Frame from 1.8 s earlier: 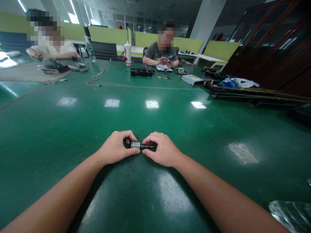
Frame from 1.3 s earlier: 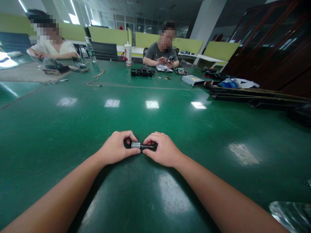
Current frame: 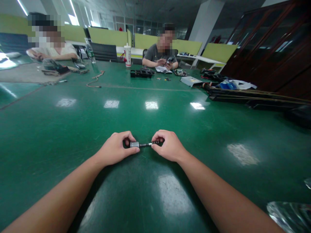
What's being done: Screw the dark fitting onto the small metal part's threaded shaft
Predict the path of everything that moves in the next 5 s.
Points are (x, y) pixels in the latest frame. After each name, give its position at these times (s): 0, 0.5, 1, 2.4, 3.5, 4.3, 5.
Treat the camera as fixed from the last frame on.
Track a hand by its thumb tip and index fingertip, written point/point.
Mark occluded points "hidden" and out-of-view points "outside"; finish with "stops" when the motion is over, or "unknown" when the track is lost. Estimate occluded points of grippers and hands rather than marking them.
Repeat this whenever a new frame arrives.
dark ribbed fitting: (157, 142) (147, 149) (147, 147) (148, 147) (158, 143) (146, 147) (147, 147)
right hand: (153, 145)/(153, 144) (146, 153)/(141, 147) (145, 150)/(141, 148) (147, 150)/(148, 148) (153, 145)/(153, 145) (147, 150)/(140, 141) (144, 151)/(142, 147)

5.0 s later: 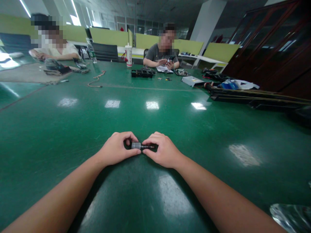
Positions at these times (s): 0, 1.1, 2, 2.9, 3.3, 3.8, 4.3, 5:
silver metal part with threaded shaft: (137, 146) (137, 146) (137, 147) (137, 147) (136, 148) (132, 154) stops
dark ribbed fitting: (147, 147) (148, 147) (148, 148) (148, 150) (148, 149) (145, 154) (145, 156) (143, 156)
left hand: (140, 151)/(138, 145) (140, 151)/(137, 145) (140, 152)/(136, 146) (139, 153)/(136, 146) (139, 154)/(135, 148) (136, 162)/(131, 155) stops
right hand: (145, 151)/(142, 147) (144, 151)/(142, 148) (146, 155)/(143, 149) (145, 155)/(142, 149) (144, 152)/(141, 149) (141, 158)/(137, 155) (140, 161)/(139, 157) (142, 160)/(140, 158)

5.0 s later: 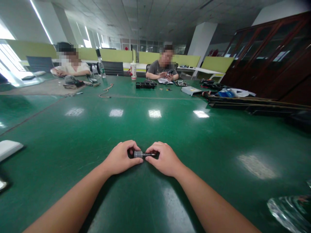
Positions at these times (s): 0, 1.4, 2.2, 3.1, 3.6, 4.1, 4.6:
dark ribbed fitting: (149, 155) (148, 154) (150, 155) (153, 154) (159, 153) (160, 152) (149, 155)
right hand: (148, 158)/(146, 156) (152, 157)/(146, 148) (148, 160)/(145, 155) (153, 157)/(151, 155) (158, 155)/(156, 154) (159, 155)/(157, 153) (151, 158)/(147, 152)

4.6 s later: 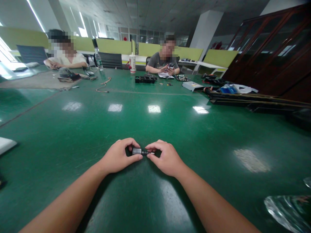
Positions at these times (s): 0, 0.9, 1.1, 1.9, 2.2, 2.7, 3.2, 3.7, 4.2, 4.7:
dark ribbed fitting: (147, 153) (149, 154) (149, 154) (149, 154) (149, 154) (151, 153) (152, 153) (160, 148) (147, 153) (148, 152)
right hand: (150, 155)/(145, 150) (146, 157)/(143, 153) (147, 157)/(144, 154) (148, 158)/(146, 154) (149, 157)/(148, 155) (151, 156)/(150, 154) (153, 155)/(151, 153) (158, 150)/(156, 148) (151, 155)/(145, 148) (150, 155)/(145, 150)

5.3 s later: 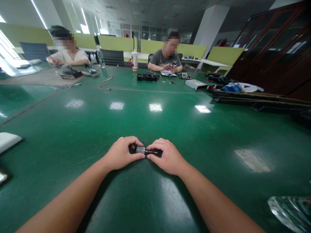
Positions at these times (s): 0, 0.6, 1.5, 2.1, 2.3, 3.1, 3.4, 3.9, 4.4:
dark ribbed fitting: (152, 152) (152, 152) (153, 151) (163, 146) (162, 146) (150, 151) stops
right hand: (148, 156)/(146, 152) (149, 156)/(147, 152) (152, 154)/(151, 152) (160, 148)/(158, 147) (159, 149)/(157, 148) (151, 153)/(147, 150) (150, 155)/(146, 151) (149, 156)/(147, 152) (150, 155)/(148, 152)

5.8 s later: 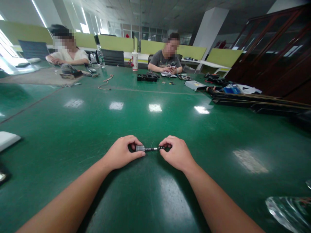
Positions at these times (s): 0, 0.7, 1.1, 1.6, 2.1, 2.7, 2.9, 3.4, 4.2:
dark ribbed fitting: (164, 147) (150, 151) (151, 151) (152, 153) (152, 153) (152, 153) (152, 153) (153, 151) (162, 147)
right hand: (162, 149)/(159, 148) (152, 154)/(147, 147) (151, 155)/(147, 151) (148, 156)/(146, 153) (150, 156)/(147, 154) (150, 157)/(149, 154) (151, 155)/(150, 154) (154, 153)/(152, 151) (160, 149)/(158, 148)

